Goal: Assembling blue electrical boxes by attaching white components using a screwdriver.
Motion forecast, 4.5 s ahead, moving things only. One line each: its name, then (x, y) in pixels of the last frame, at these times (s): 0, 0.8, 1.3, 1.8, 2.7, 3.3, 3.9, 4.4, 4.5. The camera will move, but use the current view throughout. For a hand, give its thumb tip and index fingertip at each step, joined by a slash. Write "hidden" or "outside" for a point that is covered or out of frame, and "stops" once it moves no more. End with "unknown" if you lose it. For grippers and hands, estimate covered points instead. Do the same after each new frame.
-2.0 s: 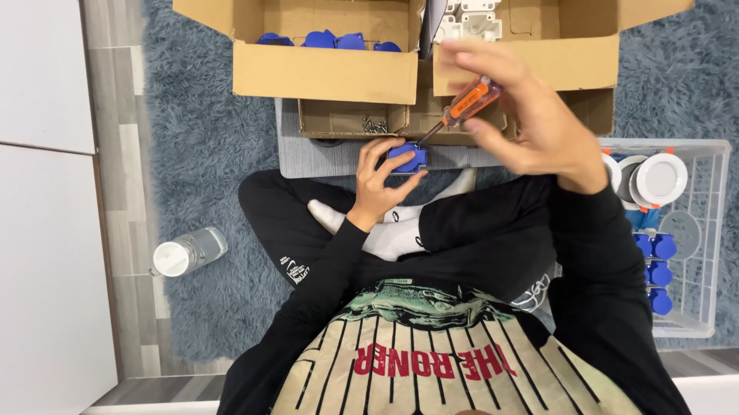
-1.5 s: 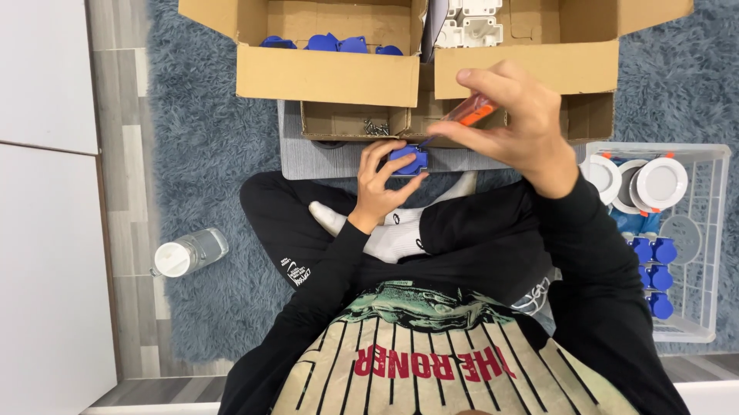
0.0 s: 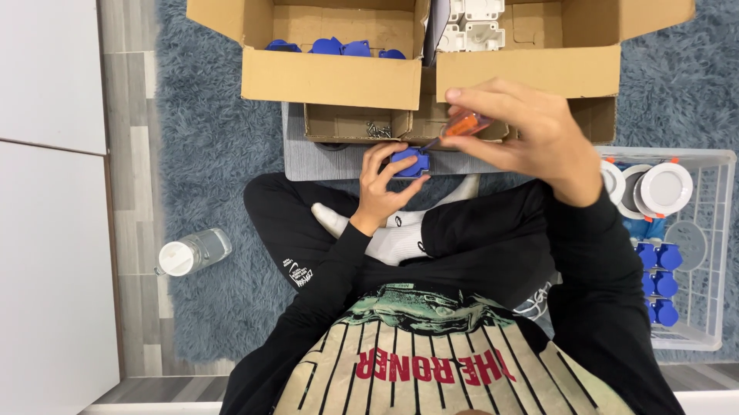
orange-handled screwdriver: (460, 126) (457, 125) (454, 125) (455, 123) (446, 119) (481, 120) (404, 107) (416, 103) (419, 103)
right hand: (449, 142)/(448, 92) (446, 140)/(445, 93) (468, 139)/(438, 78) (416, 127)/(446, 84) (435, 133)/(438, 81) (473, 123)/(523, 76) (396, 108)/(414, 83) (409, 109)/(423, 70) (413, 110)/(427, 71)

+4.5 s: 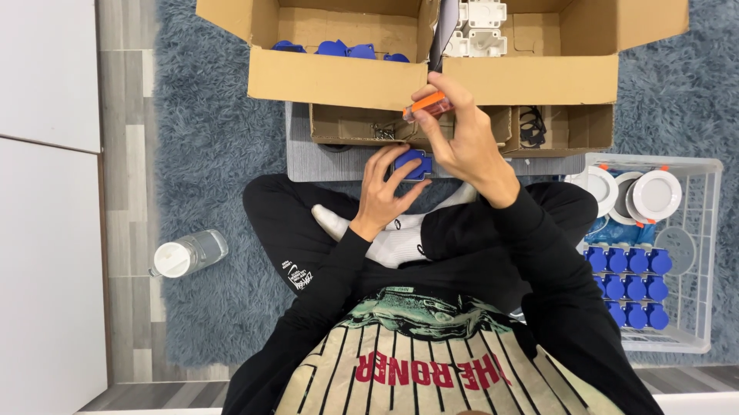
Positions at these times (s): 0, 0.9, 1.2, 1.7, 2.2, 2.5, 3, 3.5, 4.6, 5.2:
orange-handled screwdriver: (424, 107) (488, 115) (495, 117) (505, 136) (524, 159) (537, 161) (493, 160) (478, 160) (473, 162) (465, 162)
small metal screw: hidden (368, 125) (371, 126) (371, 144) (384, 169) (419, 176) (421, 172) (418, 173) hidden hidden
left hand: (429, 181)/(420, 160) (368, 129)/(367, 118) (361, 129)/(366, 123) (363, 153)/(360, 142) (382, 174)/(378, 167) (420, 194)/(407, 164) (421, 182)/(413, 164) stops
right hand: (417, 114)/(433, 76) (524, 113)/(564, 86) (534, 118)/(572, 90) (536, 138)/(577, 113) (534, 164)/(597, 142) (538, 162)/(620, 137) (493, 173)/(538, 132) (480, 172)/(505, 131) (435, 161)/(481, 119) (464, 179)/(465, 133)

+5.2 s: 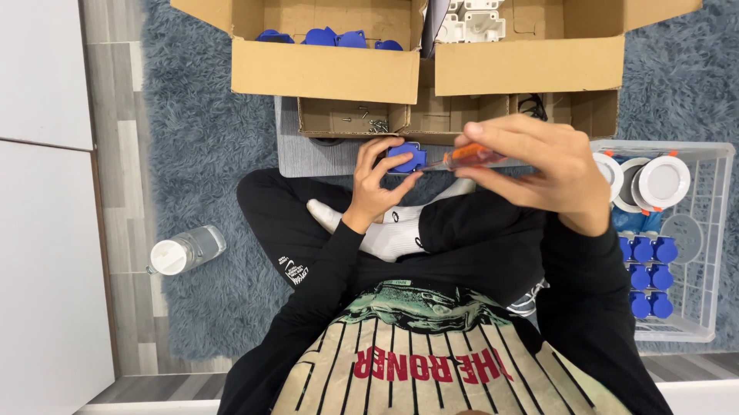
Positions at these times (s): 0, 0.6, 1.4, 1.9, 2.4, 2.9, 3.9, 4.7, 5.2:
orange-handled screwdriver: (464, 157) (462, 160) (460, 155) (459, 160) (452, 160) (450, 157) (455, 166) (421, 125) (426, 121)
right hand: (463, 174)/(464, 126) (482, 170)/(461, 112) (480, 170)/(456, 110) (423, 160)/(455, 110) (449, 172)/(438, 131) (444, 175)/(432, 121) (450, 170)/(467, 131) (420, 130)/(440, 110) (422, 125)/(440, 104)

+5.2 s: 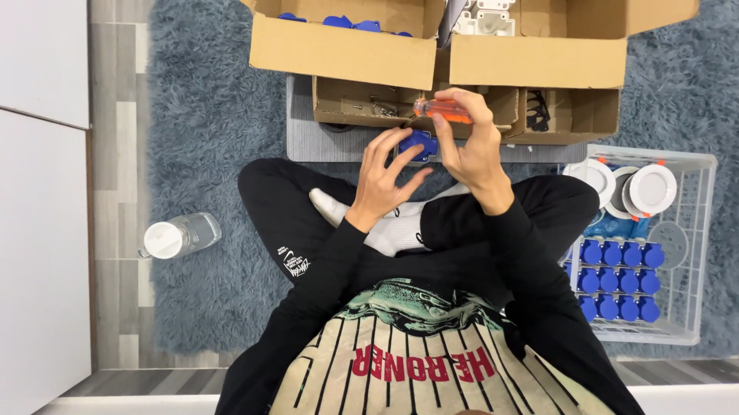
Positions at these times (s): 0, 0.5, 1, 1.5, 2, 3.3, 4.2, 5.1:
orange-handled screwdriver: (439, 110) (475, 119) (495, 131) (498, 126) (495, 128) (496, 176) (503, 186) (337, 165)
small metal screw: hidden (380, 96) (376, 99) (385, 94) (381, 98) (376, 163) (384, 189) hidden
left hand: (432, 167)/(424, 144) (396, 172)/(388, 153) (387, 108)/(378, 81) (378, 95)/(387, 90) (376, 97)/(386, 82) (378, 164)/(371, 158) (385, 192)/(375, 186) (357, 159)/(306, 146)
right hand: (435, 115)/(455, 92) (484, 125)/(516, 107) (529, 140)/(557, 130) (530, 134)/(558, 124) (527, 133)/(555, 123) (530, 181)/(560, 171) (526, 191)/(567, 170) (413, 164)/(432, 133)

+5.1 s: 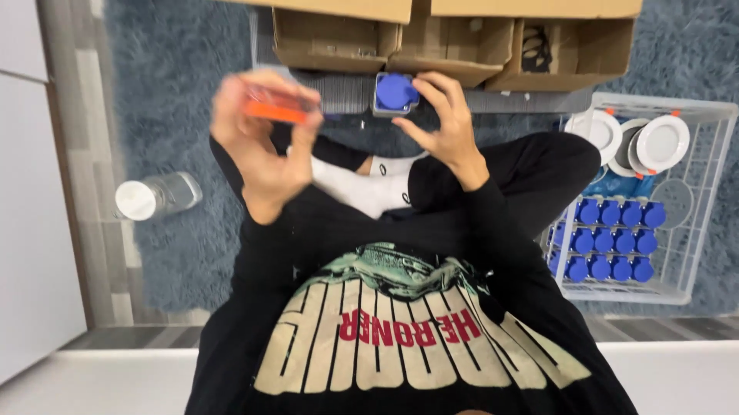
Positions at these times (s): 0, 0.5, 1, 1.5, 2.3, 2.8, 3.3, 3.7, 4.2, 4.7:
orange-handled screwdriver: (289, 110) (317, 86) (334, 72) (347, 78) (355, 76) (362, 77) (368, 76) (377, 81) (377, 82) (377, 74)
left hand: (318, 106)/(237, 80) (344, 90)/(277, 57) (356, 80)/(322, 21) (331, 74)/(342, 38) (381, 90)/(366, 42) (397, 96)/(372, 40) (400, 101)/(381, 42) (406, 110)/(391, 45) (410, 112)/(397, 49) (388, 79)/(388, 37)
right hand: (395, 119)/(414, 82) (393, 119)/(409, 86) (388, 123)/(402, 89) stops

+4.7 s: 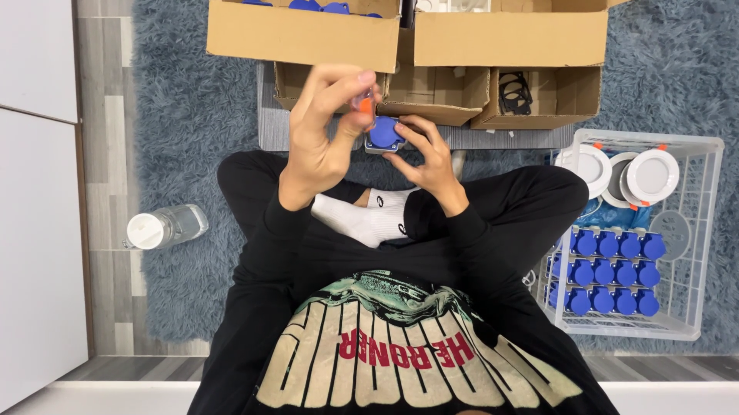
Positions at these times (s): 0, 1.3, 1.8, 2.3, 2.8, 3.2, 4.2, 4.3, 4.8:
left hand: (376, 112)/(372, 78) (362, 110)/(375, 79) (385, 125)/(381, 81) (395, 127)/(381, 82) (385, 120)/(376, 80) (378, 117)/(376, 83) (393, 133)/(381, 82) (377, 123)/(384, 82) (369, 118)/(381, 79)

